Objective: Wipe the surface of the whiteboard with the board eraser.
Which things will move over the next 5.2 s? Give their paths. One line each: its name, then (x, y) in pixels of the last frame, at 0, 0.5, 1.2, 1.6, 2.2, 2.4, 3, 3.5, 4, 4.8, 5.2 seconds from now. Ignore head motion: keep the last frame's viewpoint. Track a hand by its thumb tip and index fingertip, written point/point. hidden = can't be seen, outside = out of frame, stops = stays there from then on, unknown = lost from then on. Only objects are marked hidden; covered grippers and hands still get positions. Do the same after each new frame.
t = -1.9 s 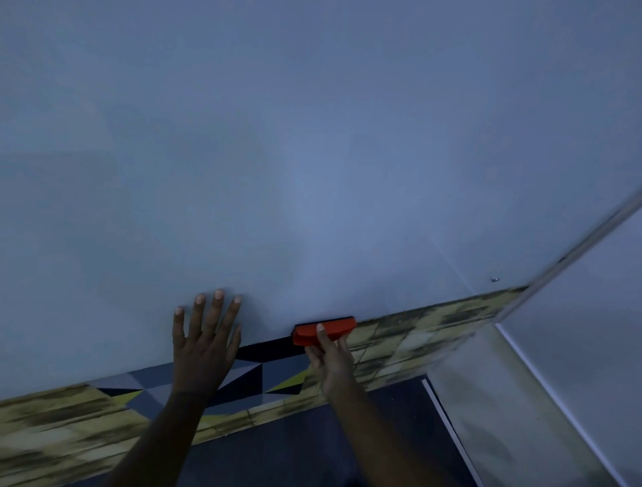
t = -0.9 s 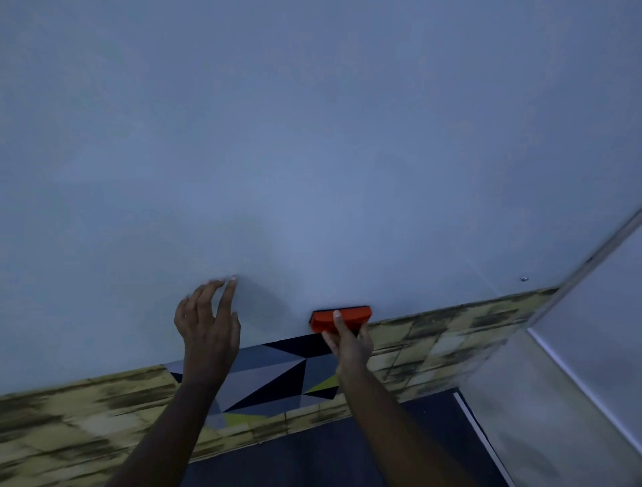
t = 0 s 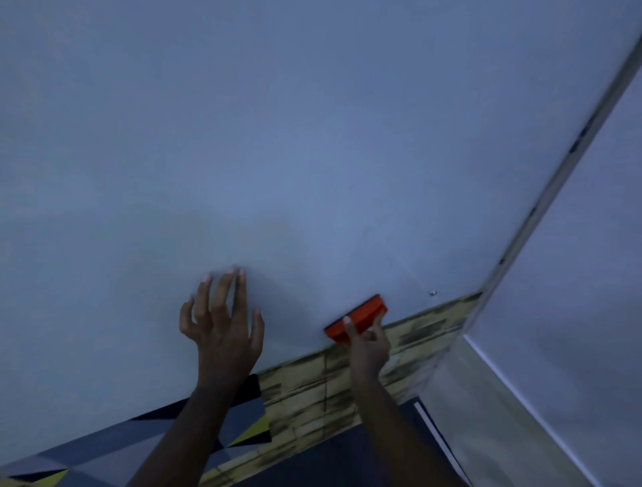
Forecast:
red board eraser: (356, 318) (410, 280) (307, 286) (445, 194) (325, 211) (284, 238) (434, 158) (273, 211) outside (254, 253) (295, 3)
left hand: (249, 306)/(226, 275) (260, 305)/(229, 278) (256, 303)/(235, 275) (216, 209)/(176, 168) (220, 211)/(182, 171) (223, 212)/(183, 170) (224, 213)/(186, 172) (229, 214)/(186, 171) (165, 110)/(126, 59) (138, 92)/(68, 4) (141, 88)/(75, 3)
right hand: (350, 318)/(383, 312) (396, 284)/(428, 272) (300, 297)/(312, 255) (434, 198)/(471, 177) (307, 232)/(324, 196) (271, 257)/(279, 219) (433, 153)/(479, 135) (268, 233)/(275, 182) (372, 15)/outside (256, 256)/(252, 218) (278, 46)/outside

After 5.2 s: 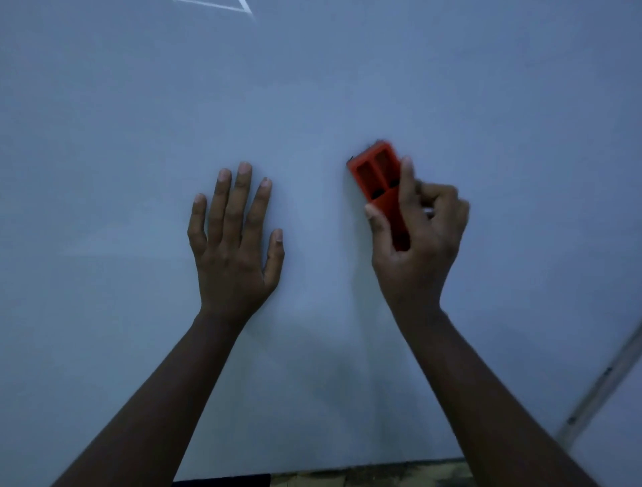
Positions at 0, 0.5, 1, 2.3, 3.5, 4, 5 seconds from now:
red board eraser: (387, 193) (362, 198) (350, 180) (325, 153) outside outside outside
left hand: (268, 224)/(251, 180) (269, 61)/outside (273, 70)/outside (261, 73)/outside outside outside outside
right hand: (369, 214)/(403, 175) (358, 212)/(382, 167) (337, 208)/(355, 160) (315, 171)/(334, 114) outside outside outside

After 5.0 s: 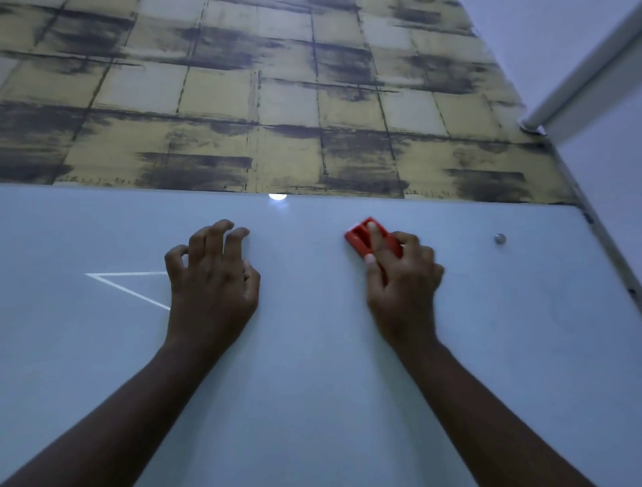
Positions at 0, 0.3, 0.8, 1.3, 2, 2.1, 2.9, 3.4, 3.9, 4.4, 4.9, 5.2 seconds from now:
red board eraser: (375, 246) (288, 231) (418, 205) (294, 232) (473, 250) (440, 278) (530, 339) (515, 429) (613, 476) outside outside outside
left hand: (237, 269)/(235, 236) (244, 269)/(234, 236) (242, 267)/(238, 237) (245, 270)/(235, 239) (304, 294)/(279, 256) (327, 297)/(300, 259) (395, 331)/(367, 290) (395, 375)/(375, 323) (398, 432)/(377, 374) outside/(383, 440) outside outside
right hand: (364, 259)/(367, 224) (284, 245)/(287, 210) (405, 208)/(422, 186) (288, 243)/(296, 208) (458, 252)/(475, 229) (435, 282)/(444, 248) (520, 344)/(526, 308) (519, 435)/(510, 385) (589, 477)/(603, 436) outside outside outside

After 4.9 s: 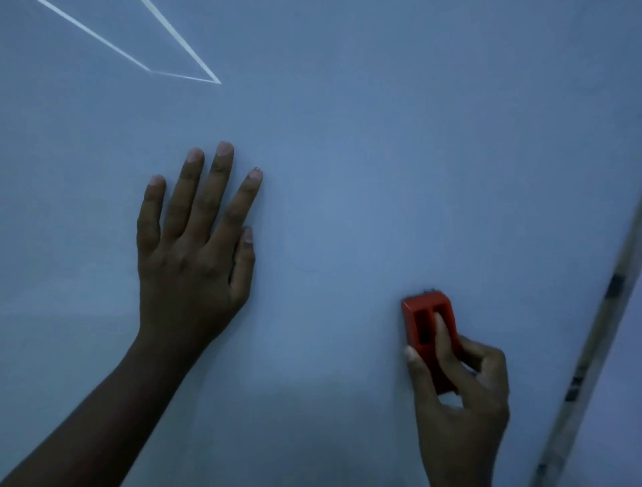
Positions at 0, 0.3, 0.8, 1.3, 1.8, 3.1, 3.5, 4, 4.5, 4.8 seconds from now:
red board eraser: (434, 340) (308, 319) (346, 277) (409, 368) (422, 415) outside outside outside outside outside
left hand: (237, 226)/(237, 168) (232, 246)/(230, 191) (225, 295)/(213, 244) (223, 345)/(203, 300) (230, 381)/(205, 341) (258, 455)/(239, 417) (257, 467)/(246, 428) (257, 474)/(251, 444) (342, 460)/(362, 440) (344, 470)/(363, 443)
right hand: (408, 349)/(437, 322) (293, 349)/(309, 300) (324, 293)/(353, 247) (398, 379)/(432, 346) (406, 422)/(434, 401) outside outside outside/(473, 485) outside outside

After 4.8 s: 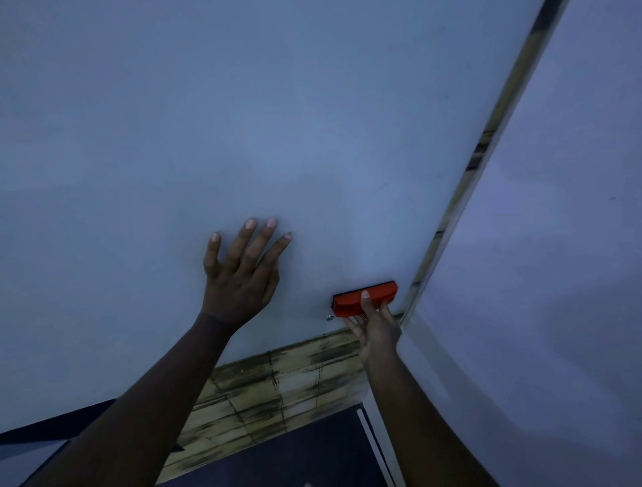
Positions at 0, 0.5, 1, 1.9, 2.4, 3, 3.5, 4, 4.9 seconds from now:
red board eraser: (364, 299) (346, 329) (320, 337) (351, 270) (390, 225) (433, 206) (272, 219) (437, 181) (453, 123)
left hand: (266, 256)/(275, 229) (271, 261)/(279, 232) (271, 261)/(280, 234) (272, 263)/(281, 234) (268, 248)/(266, 212) (226, 104)/(172, 16) (230, 106)/(180, 19) (232, 112)/(180, 25) (235, 118)/(190, 42)
right hand: (363, 295)/(370, 295) (350, 329)/(343, 334) (321, 332)/(315, 336) (340, 284)/(365, 261) (376, 240)/(404, 218) (425, 208)/(452, 196) (258, 251)/(274, 197) (431, 179)/(437, 181) (448, 113)/(452, 117)

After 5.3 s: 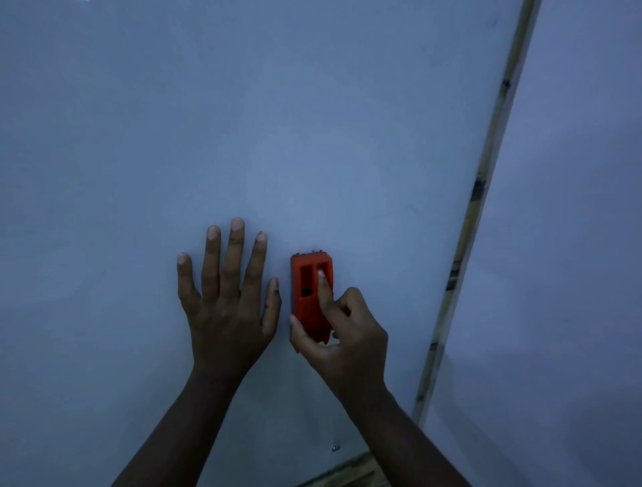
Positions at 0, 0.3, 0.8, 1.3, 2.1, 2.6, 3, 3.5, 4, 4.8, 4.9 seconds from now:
red board eraser: (312, 297) (318, 265) (431, 251) (317, 275) (418, 175) (403, 144) (448, 143) (374, 95) (457, 69) (497, 46) (487, 30)
left hand: (265, 276)/(244, 233) (265, 278)/(246, 238) (267, 284)/(251, 243) (259, 273)/(250, 239) (218, 115)/(199, 35) (225, 133)/(201, 53) (234, 146)/(208, 65) outside outside outside outside
right hand: (298, 314)/(326, 269) (307, 284)/(333, 236) (428, 243)/(436, 250) (309, 298)/(324, 245) (407, 173)/(424, 164) (398, 151)/(437, 102) (431, 140)/(469, 112) (355, 128)/(385, 49) (432, 62)/(470, 27) (498, 28)/outside (486, 12)/outside

